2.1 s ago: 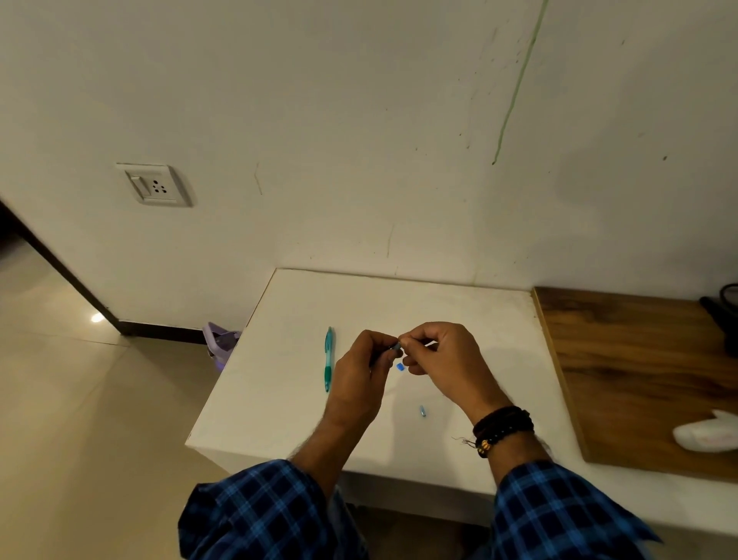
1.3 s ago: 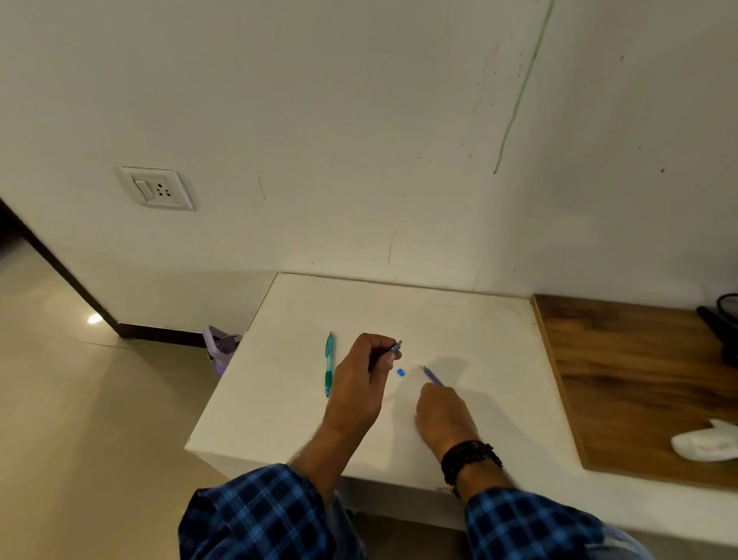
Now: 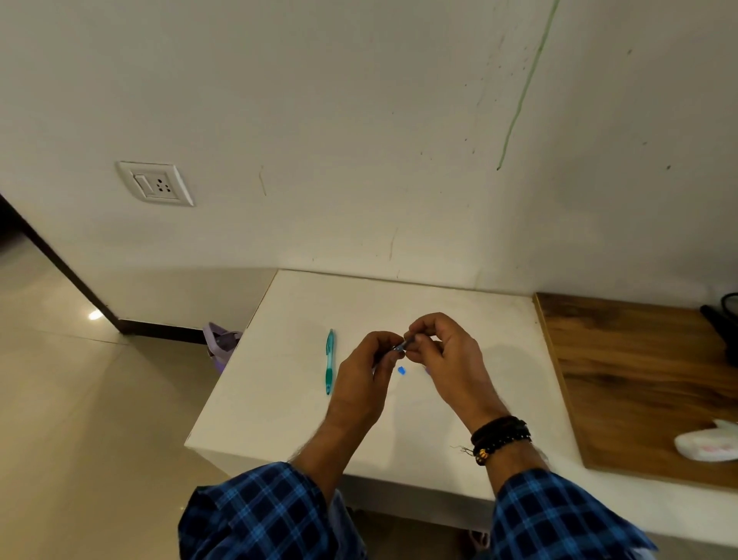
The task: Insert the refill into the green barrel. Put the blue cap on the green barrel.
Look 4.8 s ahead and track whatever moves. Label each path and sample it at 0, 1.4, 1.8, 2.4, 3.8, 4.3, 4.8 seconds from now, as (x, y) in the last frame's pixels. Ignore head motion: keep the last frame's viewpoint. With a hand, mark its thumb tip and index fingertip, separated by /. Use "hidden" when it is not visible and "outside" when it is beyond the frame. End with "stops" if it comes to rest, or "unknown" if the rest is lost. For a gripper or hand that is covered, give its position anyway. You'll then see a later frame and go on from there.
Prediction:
blue mechanical pencil: (392, 351) (391, 355) (392, 355) (392, 352) (405, 366) (455, 377) (463, 380)
left hand: (397, 349)/(399, 341) (401, 351)/(402, 342) (403, 353)/(403, 347) (400, 351)/(400, 341) (405, 353)/(395, 330) (369, 373)/(373, 355) (389, 427)/(396, 415)
right hand: (421, 334)/(411, 333) (415, 340)/(409, 330) (413, 341)/(411, 326) (418, 343)/(407, 340) (413, 342)/(404, 337) (506, 356)/(463, 358) (508, 360)/(480, 375)

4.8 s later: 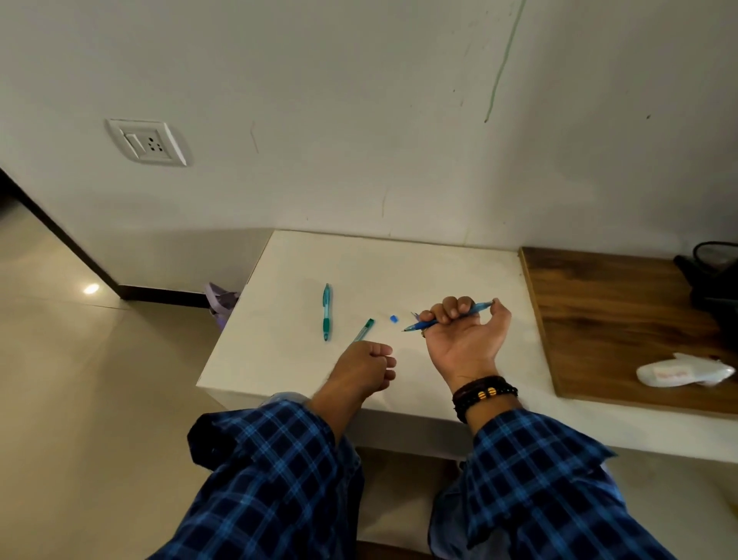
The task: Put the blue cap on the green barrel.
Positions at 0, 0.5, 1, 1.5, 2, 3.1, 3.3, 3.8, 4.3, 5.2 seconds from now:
blue mechanical pencil: (447, 318) (446, 318) (446, 318) (441, 318) (440, 317) (443, 314) (443, 314) (443, 313) (442, 307) (385, 322)
left hand: (382, 362)/(388, 354) (376, 369)/(384, 360) (375, 369)/(384, 361) (377, 366)/(384, 357) (370, 357)/(376, 346) (375, 349)/(383, 340) (371, 351)/(382, 341) (380, 357)/(389, 347) (398, 340)/(407, 344) (374, 299)/(388, 297)
right hand: (489, 299)/(462, 312) (483, 298)/(462, 312) (486, 298)/(463, 310) (478, 297)/(464, 310) (476, 295)/(461, 309) (478, 292)/(462, 306) (480, 292)/(466, 307) (478, 292)/(466, 306) (489, 282)/(458, 300) (390, 358)/(389, 346)

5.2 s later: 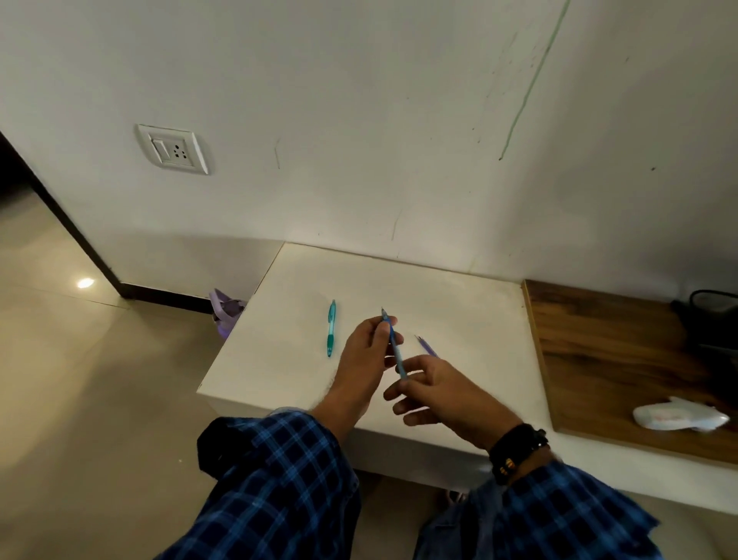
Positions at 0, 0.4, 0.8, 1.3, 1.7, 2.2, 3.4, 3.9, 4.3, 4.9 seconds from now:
blue mechanical pencil: (393, 344) (386, 350) (387, 352) (385, 355) (383, 354) (384, 360) (386, 357) (408, 334) (426, 337) (423, 340)
left hand: (384, 321)/(398, 319) (377, 319)/(394, 317) (384, 321)/(401, 327) (383, 326)/(400, 333) (382, 324)/(399, 333) (383, 328)/(401, 337) (383, 325)/(399, 332) (381, 329)/(399, 329) (399, 334)/(415, 331) (397, 336)/(414, 334)
right hand: (396, 380)/(395, 368) (380, 396)/(379, 351) (380, 396)/(380, 351) (375, 399)/(380, 356) (374, 397)/(379, 355) (370, 404)/(379, 356) (372, 403)/(384, 361) (454, 332)/(412, 325) (475, 335)/(432, 336) (470, 338)/(427, 340)

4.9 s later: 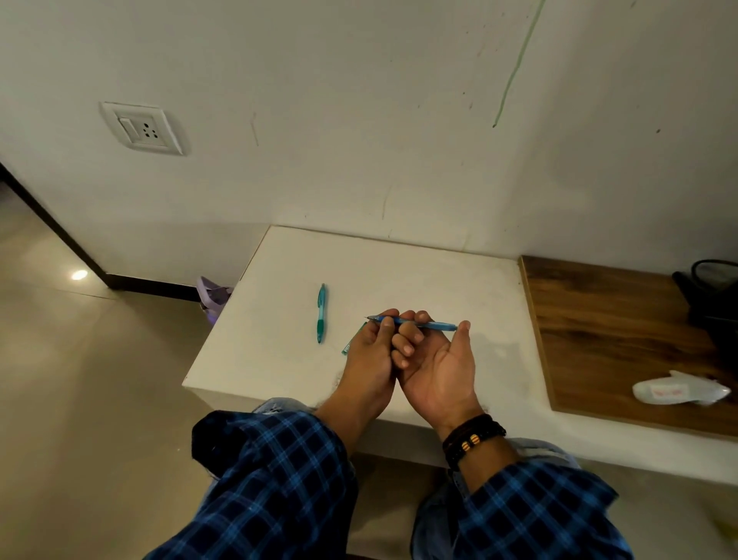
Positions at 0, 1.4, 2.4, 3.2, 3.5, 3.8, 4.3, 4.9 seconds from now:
blue mechanical pencil: (414, 323) (406, 317) (417, 329) (416, 338) (419, 341) (418, 341) (411, 343) (405, 339)
left hand: (386, 320)/(404, 317) (380, 312)/(395, 306) (417, 330)/(422, 317) (417, 340)/(423, 327) (419, 342)/(425, 331) (418, 342)/(423, 331) (411, 344)/(417, 333) (405, 341)/(411, 330)
right hand: (463, 319)/(417, 323) (429, 322)/(423, 315) (445, 313)/(435, 311) (442, 329)/(435, 332) (442, 332)/(440, 336) (444, 332)/(441, 335) (450, 333)/(446, 336) (441, 351)/(438, 362)

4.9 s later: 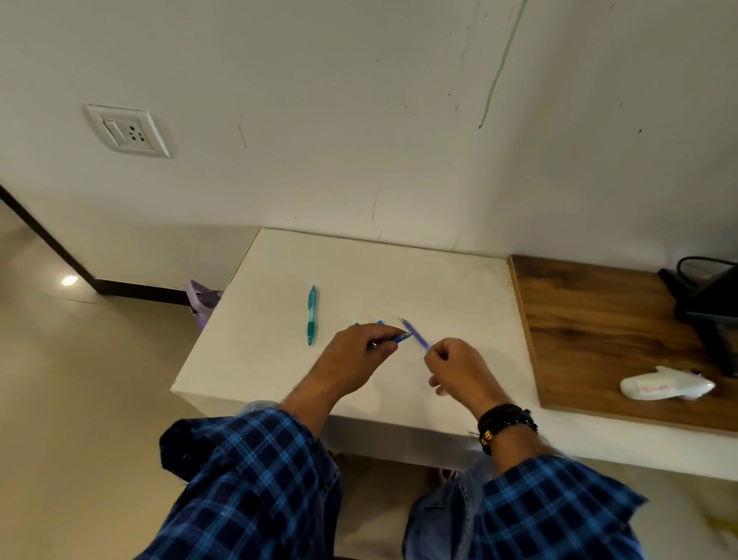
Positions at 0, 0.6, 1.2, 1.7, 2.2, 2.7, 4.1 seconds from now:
blue mechanical pencil: (394, 339) (391, 341) (391, 341) (393, 344) (393, 346) (394, 347) (367, 334)
left hand: (394, 341)/(401, 330) (392, 341)/(398, 329) (390, 340)/(396, 332) (392, 344)/(397, 336) (391, 345)/(398, 338) (393, 346)/(401, 339) (363, 306)/(380, 308)
right hand: (431, 351)/(427, 361) (413, 361)/(414, 373) (418, 329)/(409, 328) (412, 337)/(409, 338) (414, 341)/(412, 345) (417, 341)/(416, 345) (363, 379)/(360, 333)

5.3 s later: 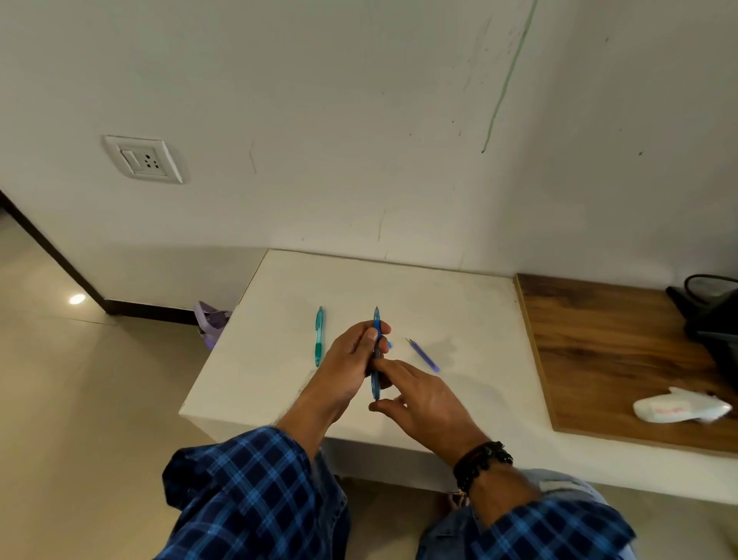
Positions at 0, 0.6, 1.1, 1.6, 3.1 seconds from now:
blue mechanical pencil: (376, 353) (375, 351) (375, 354) (355, 346) (378, 364)
left hand: (371, 328)/(390, 329) (370, 328)/(388, 328) (371, 328)/(389, 328) (351, 325)/(356, 319) (364, 353)/(341, 345)
right hand: (368, 399)/(368, 356) (369, 394)/(367, 352) (367, 398)/(367, 356) (470, 345)/(475, 328) (416, 379)/(419, 367)

